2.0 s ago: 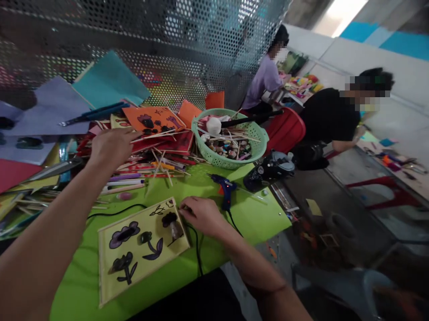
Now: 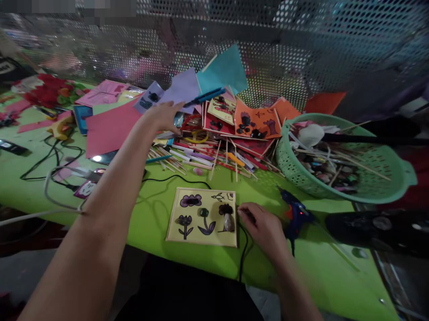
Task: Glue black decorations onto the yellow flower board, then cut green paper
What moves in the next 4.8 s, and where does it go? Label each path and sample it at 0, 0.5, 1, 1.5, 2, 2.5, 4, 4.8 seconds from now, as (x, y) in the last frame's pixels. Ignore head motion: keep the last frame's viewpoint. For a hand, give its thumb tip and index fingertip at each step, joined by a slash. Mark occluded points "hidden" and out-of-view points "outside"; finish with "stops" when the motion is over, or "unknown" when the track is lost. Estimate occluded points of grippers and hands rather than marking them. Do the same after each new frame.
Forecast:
orange decorated board: (257, 122) (257, 122) (257, 122) (262, 118) (259, 110) (258, 109) (277, 109) (277, 109)
round white stone: (311, 135) (311, 135) (311, 135) (311, 135) (311, 135) (311, 135) (317, 129) (316, 150)
left hand: (181, 132)/(185, 101) (175, 122)/(179, 104) (185, 119)/(194, 100) (251, 152)/(271, 135) (247, 128)/(261, 121) (249, 120)/(255, 113) (318, 138)/(334, 122) (321, 161)/(320, 148)
right hand: (242, 212)/(239, 213) (243, 211)/(240, 211) (242, 210)/(240, 211) (243, 208)/(240, 209) (243, 207)/(241, 209) (243, 206)/(241, 209) (317, 255)/(304, 256) (319, 254)/(304, 255)

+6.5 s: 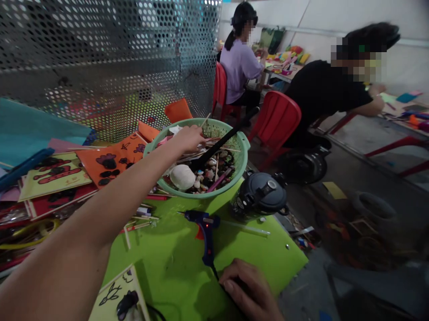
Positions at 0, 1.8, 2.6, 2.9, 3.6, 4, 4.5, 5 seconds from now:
left hand: (200, 148)/(203, 146) (183, 145)/(188, 132) (46, 294)/(55, 271) (72, 288)/(81, 279) (40, 278)/(58, 255) (41, 285)/(61, 257) (78, 283)/(92, 254) (65, 290)/(77, 260)
right hand: (226, 284)/(222, 288) (227, 283)/(223, 288) (230, 285)/(229, 277) (225, 281)/(229, 268) (225, 277)/(229, 263) stops

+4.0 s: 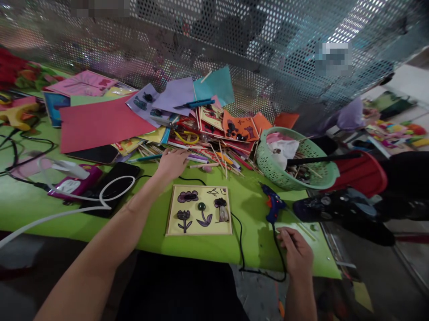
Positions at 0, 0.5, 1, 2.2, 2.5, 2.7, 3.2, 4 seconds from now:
left hand: (187, 159)/(191, 153) (201, 171)/(205, 163) (200, 168)/(202, 160) (189, 165)/(195, 157) (188, 164)/(194, 155) (188, 165)/(192, 158) (188, 165)/(192, 158) (188, 162)/(189, 157)
right hand: (282, 231)/(278, 230) (282, 230)/(279, 230) (293, 227)/(290, 226) (216, 153)/(213, 150) (224, 151)/(221, 152) (214, 155)/(210, 150) (211, 151)/(206, 145) (216, 147)/(216, 149)

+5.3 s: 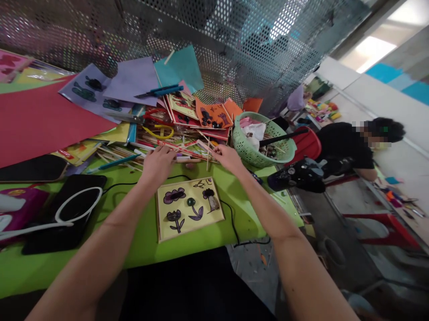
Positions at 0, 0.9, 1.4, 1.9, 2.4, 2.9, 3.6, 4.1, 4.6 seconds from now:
yellow flower board: (189, 207) (189, 207) (189, 207) (191, 204) (191, 200) (191, 199) (187, 193) (193, 169) (204, 102)
left hand: (173, 159)/(176, 159) (174, 158)/(173, 156) (177, 184)/(175, 183) (178, 183)/(177, 182) (186, 179)/(180, 183) (187, 178)/(183, 181) (182, 172)/(177, 175) (174, 149)/(174, 153) (155, 127)/(165, 124)
right hand: (211, 153)/(212, 155) (207, 164)/(202, 164) (211, 180)/(211, 178) (212, 180)/(210, 173) (214, 176)/(214, 171) (217, 176)/(215, 177) (209, 199)/(203, 183) (215, 163)/(209, 154) (223, 104)/(223, 105)

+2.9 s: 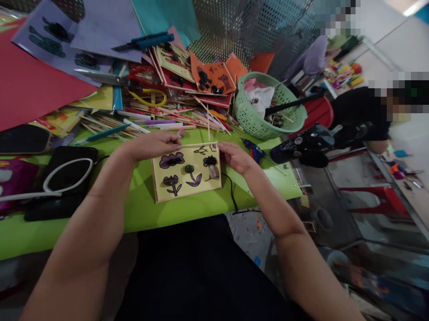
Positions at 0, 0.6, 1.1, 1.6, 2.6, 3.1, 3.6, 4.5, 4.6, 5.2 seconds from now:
yellow flower board: (188, 171) (183, 165) (189, 140) (199, 55) (206, 79) stops
black smartphone: (62, 182) (62, 182) (62, 182) (62, 182) (62, 182) (62, 182) (96, 199) (116, 190) (116, 190) (114, 186)
left hand: (182, 148)/(178, 152) (175, 141)/(171, 146) (164, 113)/(165, 120) (134, 81)/(148, 80) (200, 195)/(195, 194) (67, 219)/(20, 228) (100, 224)/(66, 221) (130, 196)/(97, 184) (130, 194)/(97, 182) (126, 189)/(98, 177)
right hand: (215, 146)/(213, 147) (206, 169)/(200, 154) (212, 131)/(206, 121) (222, 54)/(223, 56) (111, 160)/(103, 163) (183, 197)/(173, 194) (196, 217)/(187, 214) (195, 226)/(187, 224) stops

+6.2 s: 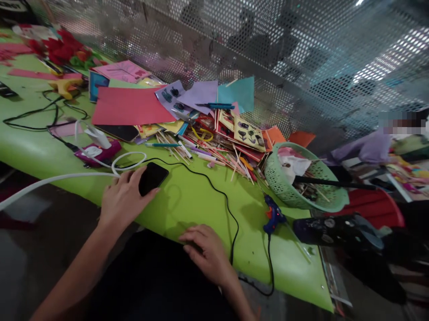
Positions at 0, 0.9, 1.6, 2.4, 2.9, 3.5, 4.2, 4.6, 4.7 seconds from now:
black smartphone: (149, 180) (151, 181) (151, 181) (141, 190) stops
left hand: (155, 186)/(144, 166) (157, 186)/(148, 164) (155, 184)/(152, 164) (116, 193)/(124, 187) (115, 197)/(125, 191) (118, 198)/(124, 191) (137, 213)/(126, 191) (144, 211)/(126, 186) (142, 209)/(125, 185)
right hand: (185, 246)/(179, 241) (177, 235)/(172, 232) (177, 241)/(172, 235) (179, 229)/(172, 227) (127, 222)/(122, 225) (175, 201)/(173, 197) (171, 206)/(167, 205) (180, 209)/(177, 207) (183, 211)/(180, 209)

